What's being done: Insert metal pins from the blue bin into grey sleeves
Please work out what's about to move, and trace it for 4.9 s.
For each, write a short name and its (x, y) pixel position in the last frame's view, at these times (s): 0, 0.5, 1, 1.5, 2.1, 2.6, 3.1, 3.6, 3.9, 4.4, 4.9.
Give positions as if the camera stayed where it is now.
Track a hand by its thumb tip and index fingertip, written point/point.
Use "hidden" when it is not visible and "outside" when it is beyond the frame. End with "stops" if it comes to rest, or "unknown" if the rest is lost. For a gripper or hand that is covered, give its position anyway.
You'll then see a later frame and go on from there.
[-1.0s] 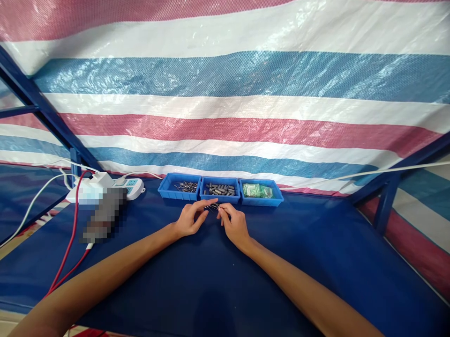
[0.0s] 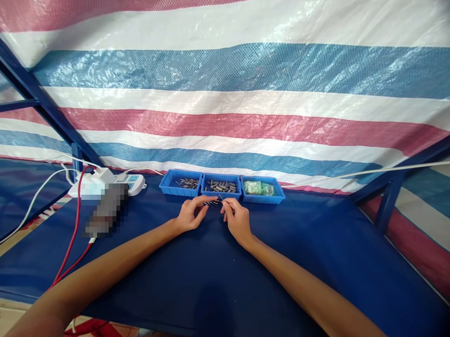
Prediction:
small metal pin: (219, 201) (215, 206) (209, 193) hidden hidden hidden hidden hidden hidden hidden hidden
small metal pin: hidden hidden hidden hidden hidden (216, 210) (216, 210) (216, 210) (218, 207) (216, 206) (202, 182)
left hand: (208, 209)/(211, 198) (211, 207)/(214, 204) (204, 194)/(203, 196) (194, 176)/(194, 171) (211, 201)/(212, 201) (213, 207)/(216, 205) (213, 209)/(214, 210) (214, 207)/(212, 208) (214, 207)/(215, 206) (212, 206)/(212, 207) (196, 184)/(202, 181)
right hand: (226, 203)/(222, 205) (219, 207)/(217, 211) (220, 208)/(216, 210) (217, 214)/(211, 208) (220, 212)/(216, 211) (222, 211)/(220, 213) (222, 210)/(221, 213) (222, 211)/(220, 213) (224, 206)/(221, 210) (221, 206)/(219, 212) (221, 207)/(218, 212)

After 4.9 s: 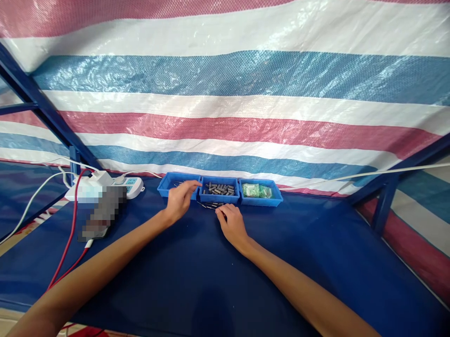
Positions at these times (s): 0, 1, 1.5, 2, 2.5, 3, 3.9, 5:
small metal pin: hidden (216, 214) (213, 210) (214, 205) hidden hidden hidden hidden
left hand: (194, 187)/(201, 185) (214, 213)/(215, 212) (211, 208)/(205, 213) (204, 204)/(212, 203) (195, 184)/(199, 178) (203, 207)/(203, 209) (213, 208)/(212, 214) (211, 209)/(215, 206)

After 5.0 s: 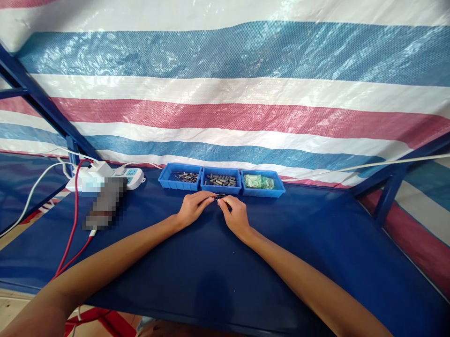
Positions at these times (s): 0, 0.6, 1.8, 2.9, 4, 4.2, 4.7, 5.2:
small metal pin: (216, 198) (216, 196) (201, 176) hidden hidden hidden hidden hidden
left hand: (213, 199)/(217, 196) (209, 198)/(214, 195) (198, 176)/(197, 183) (208, 191)/(213, 188) (206, 194)/(212, 191) (206, 194)/(213, 188) (211, 198)/(213, 191) (213, 199)/(213, 197)
right hand: (221, 200)/(218, 206) (222, 199)/(221, 209) (224, 200)/(219, 202) (224, 199)/(221, 202) (224, 199)/(219, 200) (224, 199)/(219, 199) (223, 200)/(218, 192) (224, 199)/(219, 201)

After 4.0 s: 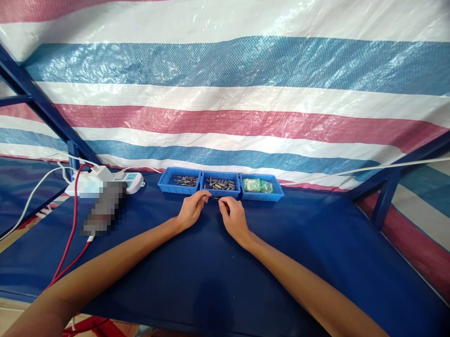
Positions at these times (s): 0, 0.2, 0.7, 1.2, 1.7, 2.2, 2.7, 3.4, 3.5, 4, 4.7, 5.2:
small metal pin: (214, 198) (214, 198) (215, 198) (216, 203) (202, 184) hidden hidden hidden hidden hidden hidden hidden
left hand: (205, 198)/(210, 195) (204, 198)/(212, 192) (210, 202)/(212, 195) (212, 203)/(212, 201) (200, 185)/(201, 185) (205, 189)/(208, 188) (215, 205)/(217, 205) (212, 204)/(215, 200) (210, 201)/(215, 198) (208, 200)/(213, 193) (212, 204)/(213, 199) (210, 202)/(203, 213)

